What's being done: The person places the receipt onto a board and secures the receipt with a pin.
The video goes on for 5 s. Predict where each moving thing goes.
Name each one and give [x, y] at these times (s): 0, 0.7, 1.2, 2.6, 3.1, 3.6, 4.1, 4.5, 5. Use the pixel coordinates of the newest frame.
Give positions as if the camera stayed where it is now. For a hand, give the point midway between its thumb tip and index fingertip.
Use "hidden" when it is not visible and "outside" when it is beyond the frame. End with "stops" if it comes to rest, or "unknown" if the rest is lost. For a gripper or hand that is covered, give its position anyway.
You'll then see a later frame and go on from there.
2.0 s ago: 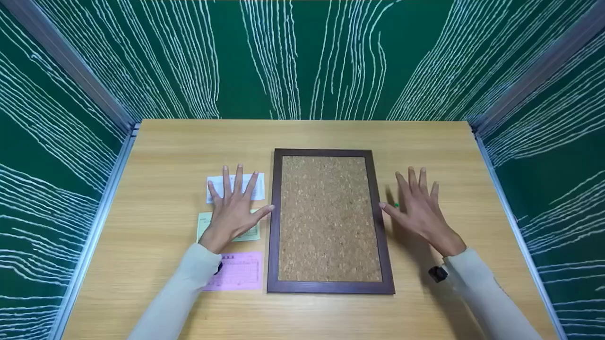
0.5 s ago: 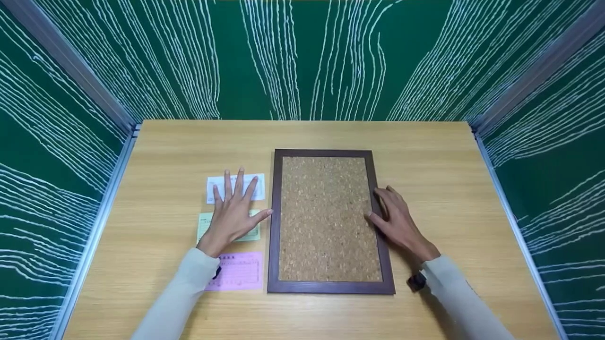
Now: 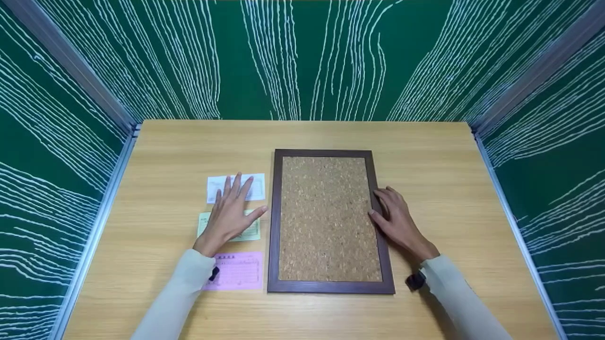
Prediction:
left hand: [272, 190] [262, 191] [254, 189] [228, 181] [224, 179] [221, 177] stops

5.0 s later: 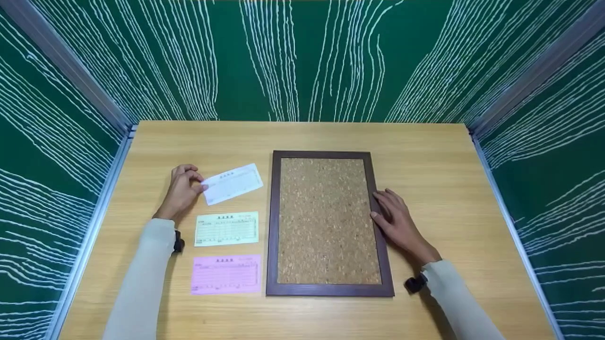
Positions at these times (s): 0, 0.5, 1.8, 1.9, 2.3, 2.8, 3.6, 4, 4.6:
white paper receipt: [232, 184] [229, 186] [233, 186] [233, 186] [233, 185] [236, 181] [238, 180] [241, 179] [245, 179]
left hand: [216, 182] [212, 179] [216, 172] [215, 172] [215, 171] [218, 170] [220, 168] [221, 167] [225, 166]

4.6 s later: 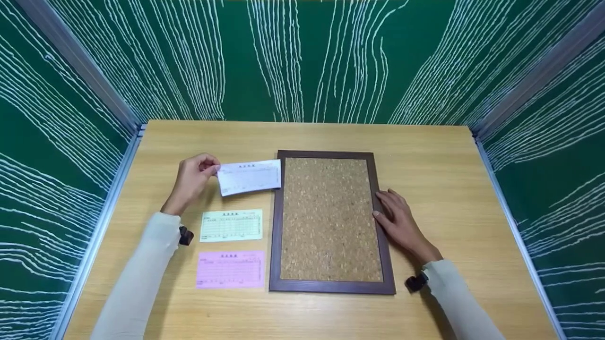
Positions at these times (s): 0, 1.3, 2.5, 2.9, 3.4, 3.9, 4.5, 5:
white paper receipt: [250, 177] [263, 176] [278, 180] [286, 180] [295, 183] [303, 183] [312, 184] [320, 185]
left hand: [231, 164] [244, 162] [259, 164] [266, 164] [275, 166] [283, 167] [294, 168] [305, 171]
right hand: [386, 200] [386, 199] [345, 191] [337, 188] [336, 192] [343, 193] [354, 196] [361, 197]

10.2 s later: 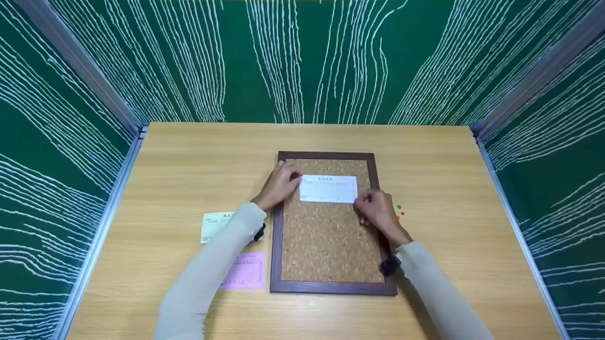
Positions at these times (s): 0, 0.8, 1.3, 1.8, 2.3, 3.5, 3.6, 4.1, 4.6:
right hand: [370, 200] [378, 198] [398, 200] [414, 200] [420, 203] [413, 206] stops

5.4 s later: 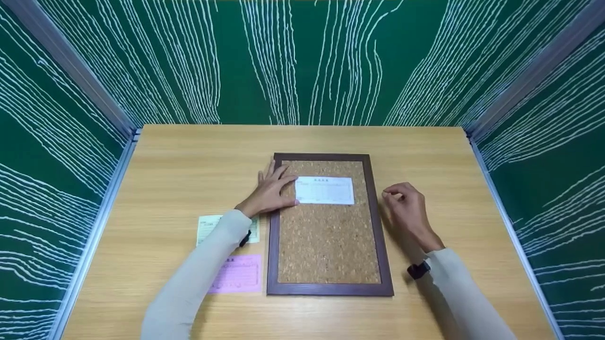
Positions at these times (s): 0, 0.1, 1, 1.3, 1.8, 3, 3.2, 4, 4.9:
green push pin: [383, 195] [380, 193] [364, 186] [358, 185] [349, 186] [328, 181] [326, 181] stops
right hand: [396, 192] [394, 191] [377, 185] [371, 185] [361, 185] [340, 177] stops

